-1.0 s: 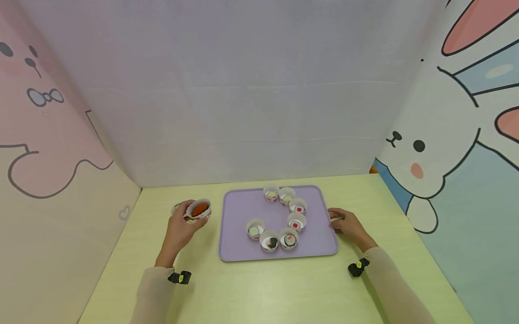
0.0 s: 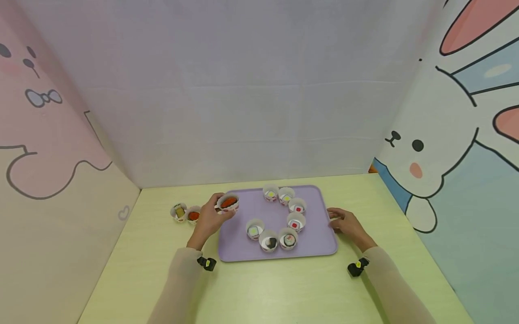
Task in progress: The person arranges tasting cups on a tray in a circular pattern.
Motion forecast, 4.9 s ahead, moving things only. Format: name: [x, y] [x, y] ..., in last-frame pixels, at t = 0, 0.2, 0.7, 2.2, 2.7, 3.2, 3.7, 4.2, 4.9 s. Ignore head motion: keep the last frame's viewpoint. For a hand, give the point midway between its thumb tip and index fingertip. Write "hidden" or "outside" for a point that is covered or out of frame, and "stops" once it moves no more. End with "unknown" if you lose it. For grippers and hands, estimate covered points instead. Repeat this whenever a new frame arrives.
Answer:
small white cup with dark-edged red roe sushi: [228, 203] [234, 204] [242, 206] [249, 214] [250, 214] [250, 214] [248, 217] stops
left hand: [229, 203] [235, 204] [244, 206] [245, 212] [246, 211] [246, 212] [244, 215] [242, 217] [234, 215]

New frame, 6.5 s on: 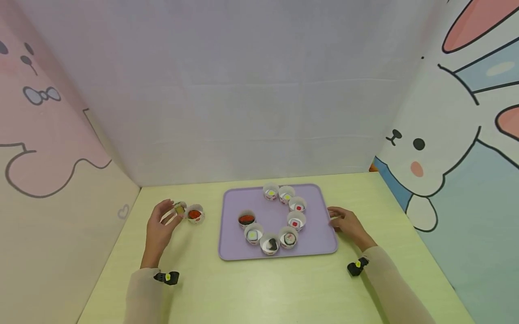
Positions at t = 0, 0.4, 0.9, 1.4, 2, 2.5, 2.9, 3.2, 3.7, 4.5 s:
small white cup with yellow sushi: [179, 211] [179, 211] [179, 211] [179, 211] [179, 210] [179, 210] [178, 210] [175, 208] [175, 201] [191, 188]
left hand: [175, 208] [170, 206] [172, 209] [173, 208] [176, 209] [178, 211] [177, 210] [174, 208] [174, 200] [192, 188]

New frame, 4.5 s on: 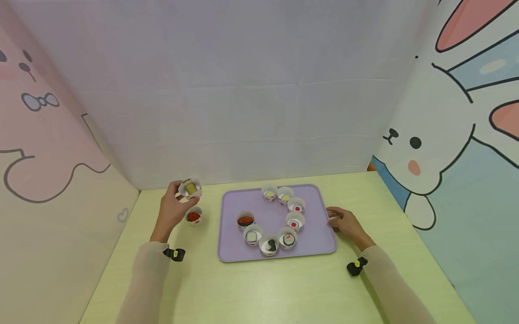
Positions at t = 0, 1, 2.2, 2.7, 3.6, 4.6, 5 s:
small white cup with yellow sushi: [190, 190] [218, 187] [245, 195] [251, 203] [254, 207] [252, 207] [248, 208]
left hand: [191, 191] [220, 186] [248, 196] [252, 202] [256, 205] [255, 204] [251, 205]

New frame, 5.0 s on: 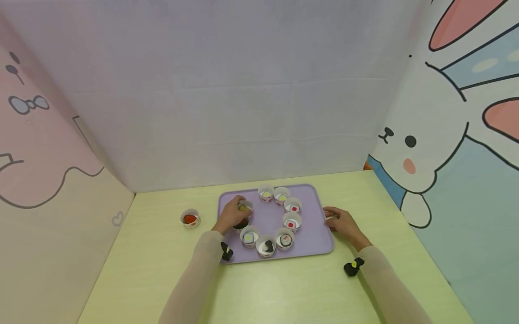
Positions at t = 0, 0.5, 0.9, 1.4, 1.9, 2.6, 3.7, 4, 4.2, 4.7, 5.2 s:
left hand: [247, 206] [246, 206] [242, 202] [233, 194] [218, 190] [192, 197] [184, 213] [189, 213] stops

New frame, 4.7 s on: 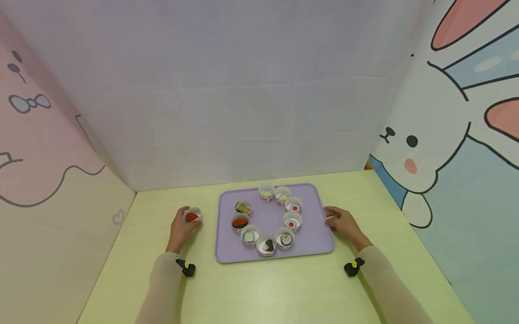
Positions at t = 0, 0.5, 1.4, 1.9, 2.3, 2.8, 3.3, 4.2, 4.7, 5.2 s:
small white cup with orange-red sushi: [192, 217] [192, 216] [200, 198] [213, 193] [224, 189] [238, 187] [247, 188] stops
left hand: [193, 214] [193, 213] [203, 196] [217, 191] [228, 188] [241, 187] [250, 188] stops

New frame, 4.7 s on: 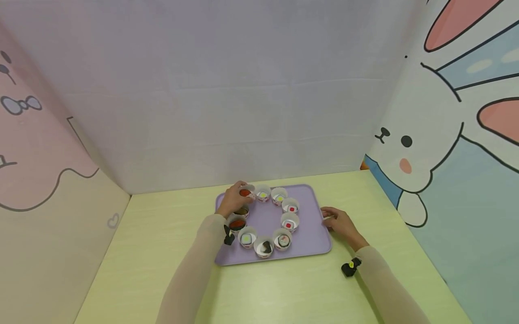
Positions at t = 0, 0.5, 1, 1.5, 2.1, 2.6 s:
left hand: [249, 192] [247, 193] [249, 195] [250, 196] [243, 191] [234, 193]

